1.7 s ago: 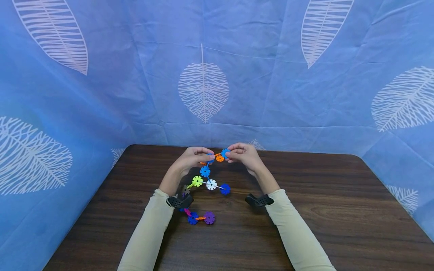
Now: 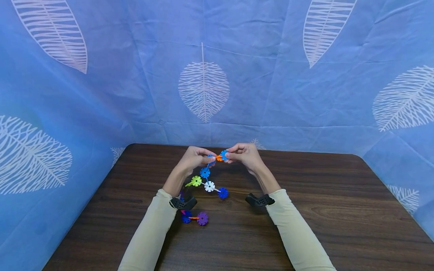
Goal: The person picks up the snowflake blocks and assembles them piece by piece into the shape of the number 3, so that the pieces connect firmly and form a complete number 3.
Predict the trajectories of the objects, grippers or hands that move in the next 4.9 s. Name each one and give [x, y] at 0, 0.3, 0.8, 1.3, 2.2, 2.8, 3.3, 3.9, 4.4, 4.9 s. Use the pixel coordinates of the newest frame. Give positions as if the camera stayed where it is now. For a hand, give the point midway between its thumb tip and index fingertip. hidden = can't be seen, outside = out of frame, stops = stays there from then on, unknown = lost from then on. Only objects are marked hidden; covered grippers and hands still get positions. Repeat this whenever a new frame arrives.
light blue snowflake block: [224, 155] [224, 156] [224, 156] [225, 155] [224, 154] [219, 153] stops
orange snowflake block: [220, 159] [220, 159] [220, 159] [220, 159] [220, 159] [220, 159] [220, 159] [220, 158] [224, 163] [227, 163]
right hand: [231, 153] [231, 154] [230, 154] [231, 152] [231, 151] [226, 149] [227, 156] [225, 161] [228, 163] [231, 160]

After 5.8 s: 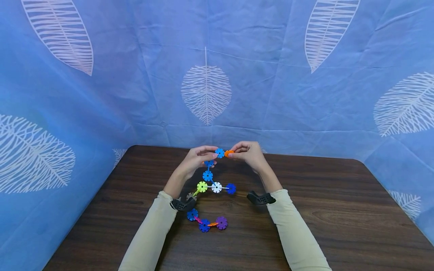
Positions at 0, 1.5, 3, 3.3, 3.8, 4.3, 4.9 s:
multicolored snowflake block assembly: [216, 187] [219, 192] [208, 187] [204, 186] stops
light blue snowflake block: [220, 153] [219, 156] [208, 153] stops
orange snowflake block: [229, 153] [227, 154] [216, 154] [212, 153] [211, 153] [211, 153] [214, 155]
orange snowflake block: hidden hidden [205, 163] [205, 163] [205, 163] [206, 165] [213, 171]
left hand: [223, 151] [222, 155] [211, 152] [208, 151] [207, 151] [208, 151] [211, 152]
right hand: [234, 153] [232, 155] [225, 156] [218, 161] [211, 164] [211, 166] [217, 171]

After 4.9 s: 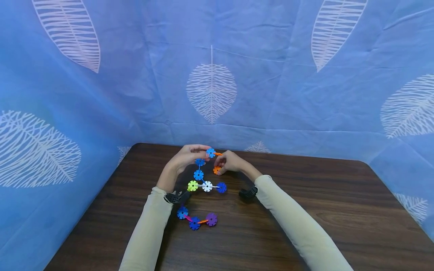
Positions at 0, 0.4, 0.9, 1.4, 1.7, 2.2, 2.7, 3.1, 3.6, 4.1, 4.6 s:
multicolored snowflake block assembly: [207, 186] [209, 186] [209, 187] [210, 187] [210, 187] [208, 187] [209, 189] [209, 188] [212, 186] [213, 182] [224, 181]
light blue snowflake block: [211, 153] [214, 153] [215, 154] [215, 154] [216, 154] [214, 153] [215, 152] [216, 152] [215, 151] [221, 150] [235, 150]
orange snowflake block: [218, 154] [222, 154] [223, 155] [223, 156] [224, 156] [221, 155] [222, 156] [223, 155] [222, 153] [228, 152] [242, 152]
orange snowflake block: [217, 170] [224, 173] [229, 161] [231, 158] [230, 157] [227, 157] [228, 157] [228, 158] [228, 155] [234, 154] [249, 156]
left hand: [215, 151] [218, 152] [219, 152] [220, 152] [221, 152] [222, 151] [224, 153] [226, 152] [225, 150] [224, 152] [215, 166]
right hand: [221, 170] [229, 170] [235, 159] [237, 156] [236, 156] [234, 155] [235, 155] [234, 155] [234, 153] [240, 152] [254, 151]

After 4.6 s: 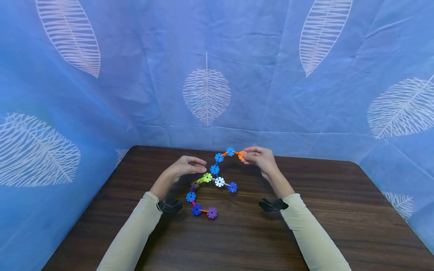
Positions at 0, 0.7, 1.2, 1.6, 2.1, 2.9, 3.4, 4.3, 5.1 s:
multicolored snowflake block assembly: [219, 181] [226, 185] [224, 186] [223, 186] [222, 186] [224, 187] [228, 186] stops
light blue snowflake block: [230, 151] [240, 159] [248, 171] [253, 184] [253, 186] [254, 189] [256, 202] [254, 208] [249, 211]
orange snowflake block: [237, 153] [247, 161] [252, 176] [255, 189] [254, 193] [255, 196] [252, 208] [248, 212] [242, 214]
orange snowflake block: [243, 157] [252, 164] [255, 179] [256, 195] [255, 199] [254, 202] [249, 213] [243, 217] [236, 217]
left hand: [211, 166] [206, 185] [207, 175] [211, 169] [209, 167] [204, 179] [216, 171] [214, 168] [214, 174]
right hand: [249, 152] [258, 161] [261, 179] [261, 195] [263, 194] [260, 189] [264, 204] [261, 194] [256, 199]

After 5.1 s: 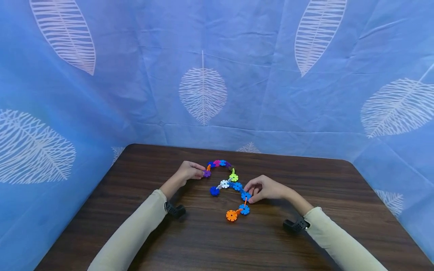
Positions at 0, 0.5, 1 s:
orange snowflake block: [231, 215] [225, 214] [221, 213]
left hand: [210, 172] [216, 166] [218, 165]

